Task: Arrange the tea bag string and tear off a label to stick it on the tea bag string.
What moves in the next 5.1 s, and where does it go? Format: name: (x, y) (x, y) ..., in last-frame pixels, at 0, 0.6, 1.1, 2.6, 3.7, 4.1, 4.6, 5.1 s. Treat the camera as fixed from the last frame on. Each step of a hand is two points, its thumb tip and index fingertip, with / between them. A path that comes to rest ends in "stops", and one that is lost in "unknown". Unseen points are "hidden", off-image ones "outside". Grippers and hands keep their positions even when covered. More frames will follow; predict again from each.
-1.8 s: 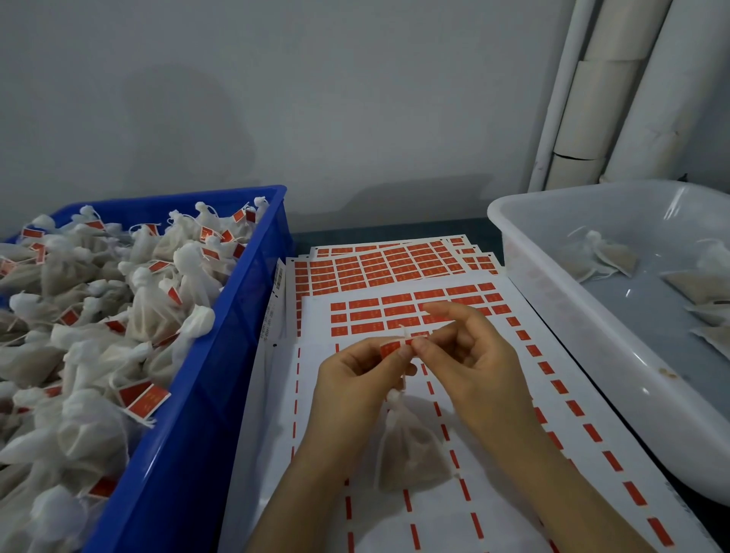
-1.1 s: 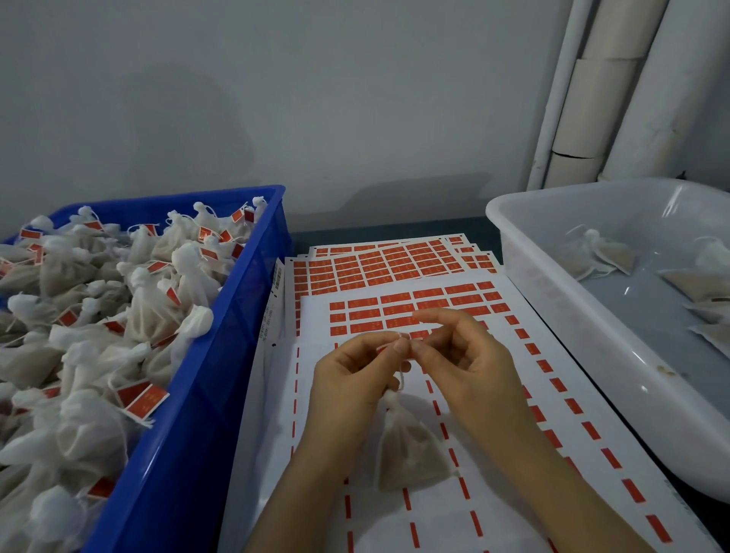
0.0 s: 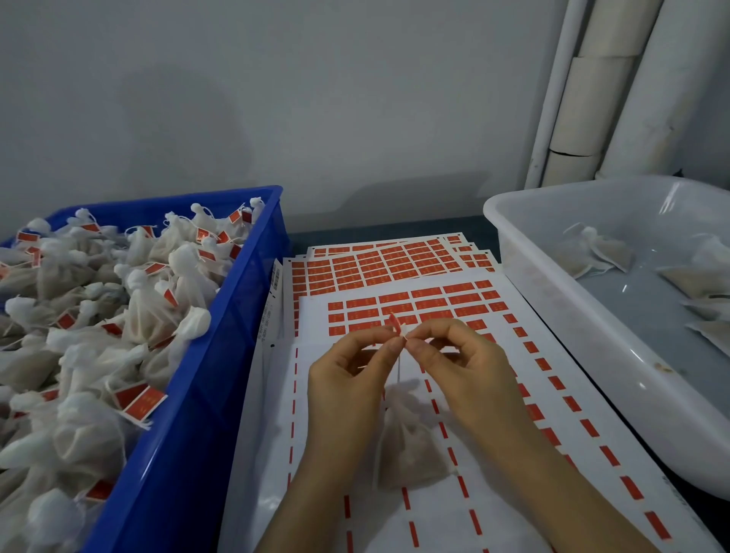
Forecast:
white cloth tea bag: (406, 448) (406, 447) (406, 447) (407, 447) (407, 446) (403, 448) (408, 446) (403, 430)
red sticker label: (398, 327) (404, 336) (407, 338) (403, 338) (402, 344) (381, 359) (408, 329) (401, 329)
left hand: (398, 339)/(396, 326) (395, 338)/(398, 327) (399, 337)/(399, 331) (386, 331)/(393, 327) (383, 333)/(390, 330) (367, 342)/(384, 348) (383, 328)/(408, 323) (390, 336)/(399, 336)
right hand: (410, 343)/(411, 336) (413, 342)/(404, 324) (419, 338)/(447, 307) (409, 349)/(407, 339) (406, 343)/(408, 338) (375, 371)/(382, 369) (415, 336)/(410, 334) (396, 354)/(397, 337)

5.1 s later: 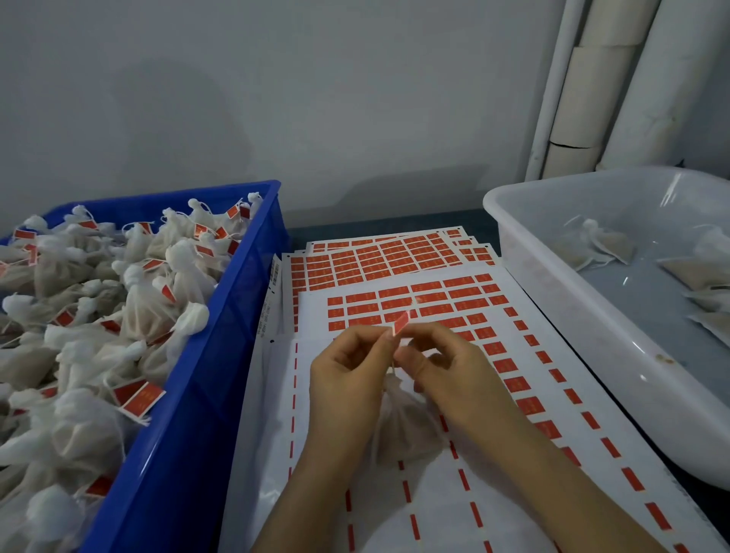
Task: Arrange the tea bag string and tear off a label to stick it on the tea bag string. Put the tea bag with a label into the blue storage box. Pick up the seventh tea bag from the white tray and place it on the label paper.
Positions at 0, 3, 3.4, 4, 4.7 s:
white cloth tea bag: (404, 424) (41, 526) stops
red sticker label: (400, 324) (90, 511) stops
left hand: (390, 330)/(399, 330) (346, 331)/(375, 345) unknown
right hand: (396, 348)/(396, 331) (715, 433)/(687, 396) unknown

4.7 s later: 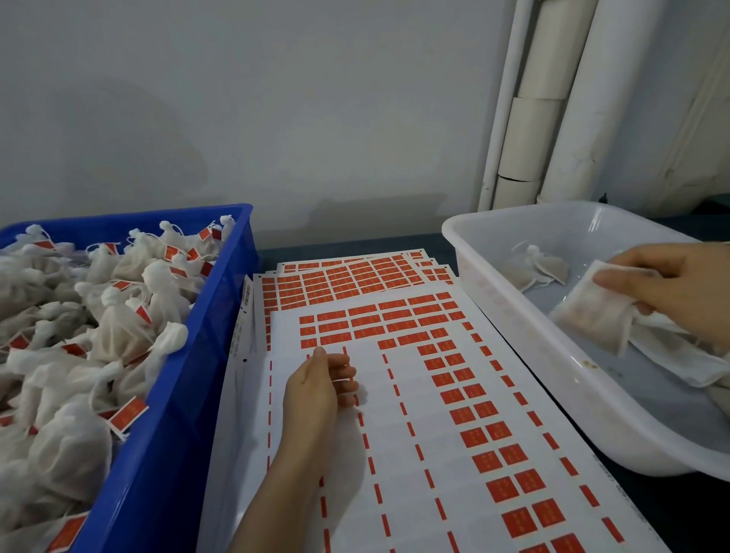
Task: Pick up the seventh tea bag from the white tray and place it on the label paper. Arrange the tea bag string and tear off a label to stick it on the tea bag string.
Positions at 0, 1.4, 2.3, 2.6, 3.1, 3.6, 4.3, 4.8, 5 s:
white cloth tea bag: (600, 306) (372, 376) (370, 383) (368, 383) (372, 385) (375, 389) (371, 385) (402, 371) (379, 376)
left hand: (321, 347)/(347, 359) (369, 345)/(361, 325) (400, 357)/(383, 341) (392, 360)/(375, 346) (391, 356)/(385, 350) (389, 363)/(392, 362) (395, 377)/(392, 357) (395, 355)/(406, 395) (362, 340)/(405, 374)
right hand: (596, 271)/(591, 273) (393, 351)/(393, 340) (407, 341)/(400, 315) (393, 360)/(386, 341) (392, 353)/(395, 349) (433, 325)/(412, 316) (379, 374)/(387, 380) (405, 352)/(404, 351) (379, 367)/(381, 370)

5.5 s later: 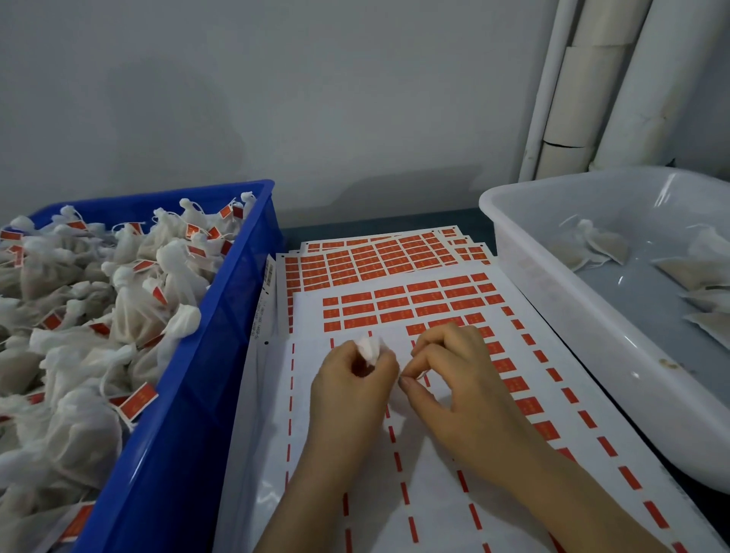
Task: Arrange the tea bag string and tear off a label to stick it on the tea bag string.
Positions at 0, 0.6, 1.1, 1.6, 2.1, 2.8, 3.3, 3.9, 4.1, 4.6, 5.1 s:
white cloth tea bag: (370, 353) (400, 369) (389, 358) (387, 359) (393, 362) (417, 386) (420, 386) (412, 392) (412, 390) (404, 402) (414, 404)
left hand: (386, 340)/(389, 353) (389, 346)/(367, 323) (371, 347)/(381, 362) (381, 334)/(375, 319) (398, 332)/(419, 334) (413, 351)/(423, 350) (422, 349)/(439, 347) (388, 335)/(411, 339) (381, 335)/(404, 342) (393, 329)/(403, 329) (398, 336)/(425, 337)
right hand: (393, 380)/(399, 374) (397, 383)/(401, 376) (397, 374)/(407, 363) (392, 379)/(404, 362) (394, 371)/(398, 369) (417, 354)/(415, 340) (418, 352)/(420, 336) (398, 366)/(398, 341) (405, 366)/(411, 346) (429, 332)/(417, 338) (431, 331)/(415, 339)

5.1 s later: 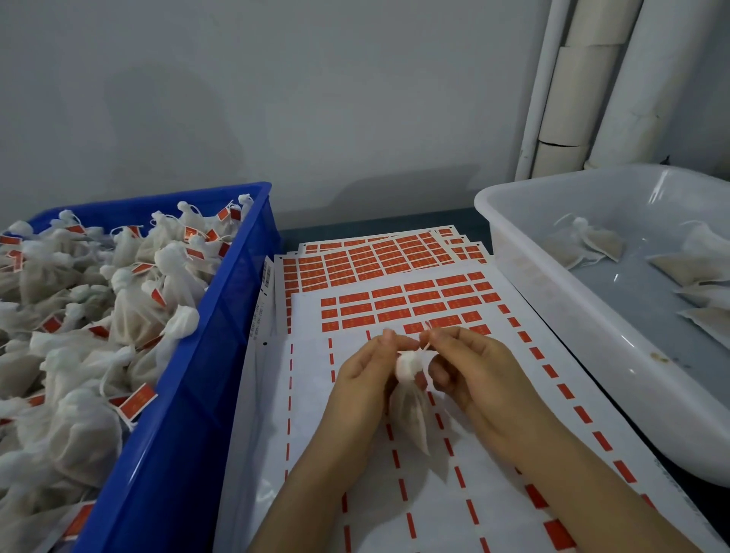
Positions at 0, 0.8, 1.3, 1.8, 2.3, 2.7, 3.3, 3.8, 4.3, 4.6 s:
white cloth tea bag: (411, 401) (413, 409) (422, 403) (426, 403) (423, 415) (423, 423) (422, 460) (424, 466) (421, 459) (421, 458)
left hand: (394, 335)/(422, 335) (429, 360)/(445, 350) (432, 367)/(425, 371) (427, 353)/(437, 343) (426, 367)/(442, 367) (425, 363)/(447, 363) (430, 358)/(434, 361) (429, 357)/(434, 364) (424, 352)/(428, 358) (421, 353)/(427, 358)
right hand: (427, 330)/(412, 337) (456, 317)/(438, 323) (457, 310)/(439, 310) (457, 315)/(439, 298) (459, 319)/(448, 314) (460, 316)/(448, 304) (416, 319)/(418, 321) (406, 336)/(407, 310) (404, 333)/(406, 317) (404, 332)/(405, 318)

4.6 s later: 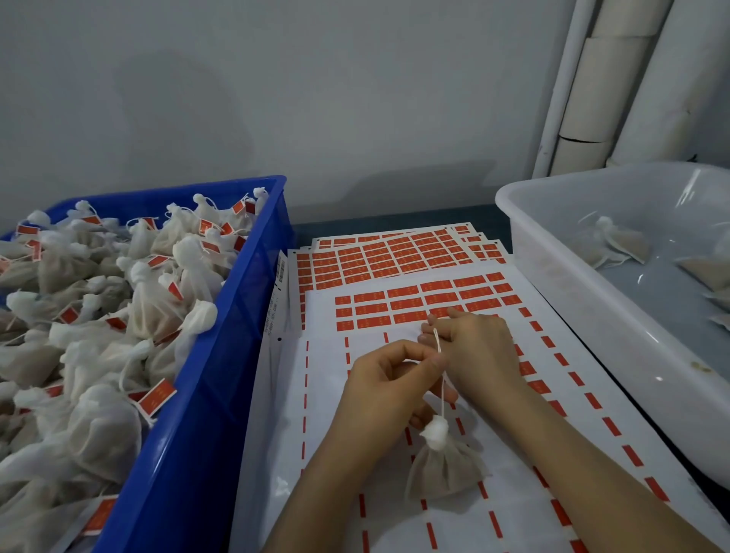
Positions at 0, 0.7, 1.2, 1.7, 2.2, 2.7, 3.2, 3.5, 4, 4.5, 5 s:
white cloth tea bag: (441, 463) (443, 463) (443, 464) (445, 459) (441, 452) (435, 448) (437, 448) (439, 448) (435, 441) (435, 440) (429, 435)
red sticker label: hidden hidden (436, 331) (465, 312) (473, 278) (418, 336) (413, 341) (412, 344) (411, 335) stops
left hand: (442, 354)/(449, 360) (441, 352)/(447, 360) (441, 350)/(446, 357) (431, 342)/(437, 346) (413, 332)/(422, 333) (403, 319)/(416, 319) (400, 322)/(413, 320) (405, 323)/(417, 323) (420, 333)/(423, 315) (410, 327)/(403, 305) (407, 331)/(400, 334)
right hand: (420, 331)/(422, 317) (432, 320)/(428, 321) (428, 323)/(429, 321) (471, 294)/(471, 294) (469, 275)/(479, 265) (428, 329)/(412, 303) (416, 338)/(406, 303) (409, 338)/(402, 307) (414, 322)/(415, 303) (423, 324)/(418, 317) (413, 323)/(417, 315)

